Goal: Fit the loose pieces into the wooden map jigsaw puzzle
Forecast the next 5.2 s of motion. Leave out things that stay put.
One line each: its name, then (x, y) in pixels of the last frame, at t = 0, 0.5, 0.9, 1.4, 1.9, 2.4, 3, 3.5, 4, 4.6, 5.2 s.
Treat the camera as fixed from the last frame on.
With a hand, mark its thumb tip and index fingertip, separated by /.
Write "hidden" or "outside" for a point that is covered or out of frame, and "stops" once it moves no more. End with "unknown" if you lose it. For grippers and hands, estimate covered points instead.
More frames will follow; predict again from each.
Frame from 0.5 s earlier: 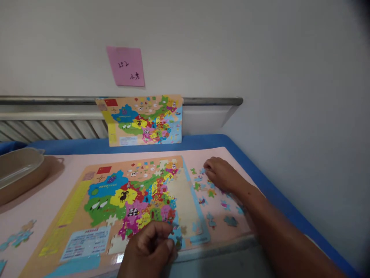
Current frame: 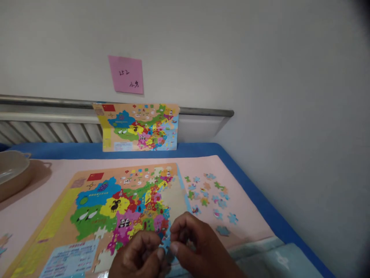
light blue jigsaw piece with pink patch: (166, 246) (208, 197) (225, 181) (221, 181) (204, 201) (182, 225) (181, 231) stops
light blue jigsaw piece: (197, 179) (197, 179) (197, 179) (198, 177) (186, 197) (170, 220) (171, 227) (171, 228) stops
right hand: (177, 246)/(174, 239) (212, 198)/(211, 199) (227, 182)/(225, 177) (223, 184)/(221, 180) (208, 201)/(202, 195) (186, 226)/(182, 222) (184, 230)/(182, 229) stops

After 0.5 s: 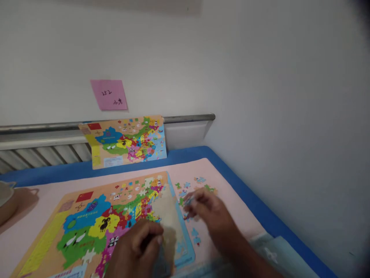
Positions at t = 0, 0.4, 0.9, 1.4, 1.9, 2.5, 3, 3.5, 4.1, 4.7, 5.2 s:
light blue jigsaw piece with pink patch: (188, 201) (208, 183) (204, 183) (186, 206) (166, 234) (164, 239) stops
light blue jigsaw piece: (187, 185) (187, 185) (187, 182) (171, 204) (157, 231) (158, 237) (158, 239) stops
left hand: (160, 231)/(163, 237) (180, 189)/(179, 193) (184, 185)/(187, 182) (174, 203)/(168, 197) (156, 234)/(153, 230) (158, 239)/(156, 236) (158, 239)/(156, 237) (158, 239)/(157, 237) (161, 240)/(159, 240) stops
right hand: (191, 201)/(192, 202) (209, 183)/(208, 179) (206, 186)/(205, 182) (190, 205)/(185, 200) (170, 234)/(167, 230) (167, 238)/(166, 238) (168, 239)/(168, 239) (168, 241)/(170, 239) (168, 240)/(170, 239) (169, 241)/(169, 240) (168, 240)/(168, 233)

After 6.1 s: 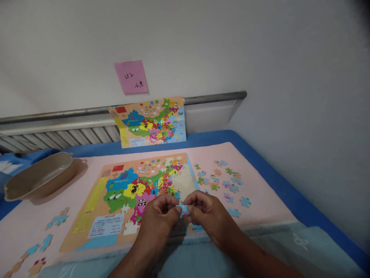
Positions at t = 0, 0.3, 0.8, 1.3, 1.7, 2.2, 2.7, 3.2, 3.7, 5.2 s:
light blue jigsaw piece with pink patch: (185, 209) (185, 210) (187, 209) (238, 161) (249, 157) (238, 162) (201, 189) (198, 194) (251, 158) (248, 158)
blue jigsaw piece with magenta markings: (202, 174) (202, 174) (202, 174) (202, 174) (205, 173) (213, 174) (198, 207) (194, 206) (204, 214) (207, 170)
left hand: (182, 207)/(179, 206) (183, 207)/(180, 207) (183, 203)/(183, 205) (189, 185)/(191, 192) (202, 171)/(200, 174) (207, 173)/(208, 175) (198, 208)/(192, 209) (193, 207)/(186, 208) (201, 211)/(200, 211) (200, 169)/(204, 171)
right hand: (188, 209)/(185, 207) (186, 208)/(187, 206) (189, 207)/(190, 206) (241, 161)/(245, 161) (254, 157)/(256, 158) (244, 161)/(246, 161) (205, 188)/(207, 187) (205, 191)/(205, 189) (255, 157)/(258, 157) (252, 158)/(255, 158)

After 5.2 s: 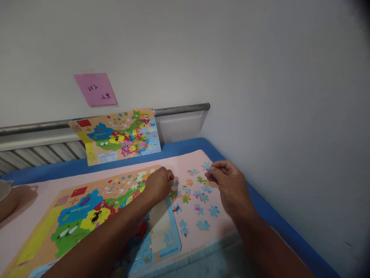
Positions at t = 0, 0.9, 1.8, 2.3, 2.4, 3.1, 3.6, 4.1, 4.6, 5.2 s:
light blue jigsaw piece with pink patch: (207, 167) (197, 173) (192, 176) (188, 180) (188, 180) (184, 184) stops
left hand: (170, 182)/(174, 183) (177, 193)/(177, 195) (180, 193)/(180, 188) (180, 193)/(177, 188) (180, 193)/(176, 191) (179, 198)/(174, 194) (182, 199)/(174, 194) (182, 198)/(173, 194) (180, 199)/(174, 195) (180, 196)/(174, 192)
right hand: (209, 166)/(214, 166) (201, 172)/(204, 172) (196, 177)/(198, 177) (192, 180)/(194, 180) (191, 181)/(193, 180) (188, 182)/(190, 182) stops

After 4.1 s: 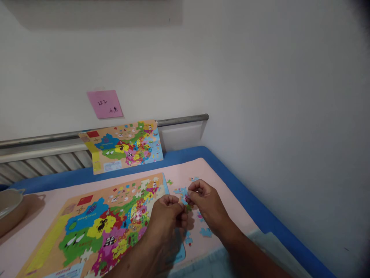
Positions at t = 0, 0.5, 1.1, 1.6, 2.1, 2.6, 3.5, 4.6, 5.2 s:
light blue jigsaw piece with pink patch: (185, 193) (185, 192) (185, 191) (184, 192) (184, 192) (185, 190) (184, 192) (189, 187) (213, 172)
left hand: (185, 205)/(176, 201) (183, 206)/(177, 202) (183, 203)/(177, 199) (182, 202)/(176, 198) (182, 202)/(178, 195) (183, 203)/(179, 198) (183, 204)/(178, 201) (185, 204)/(179, 201) (172, 197)/(177, 197)
right hand: (189, 192)/(191, 191) (189, 191)/(191, 190) (190, 191)/(192, 190) (189, 192)/(190, 191) (189, 192)/(190, 191) (190, 190)/(192, 190) (188, 191)/(191, 191) (192, 187)/(195, 186) (214, 172)/(219, 172)

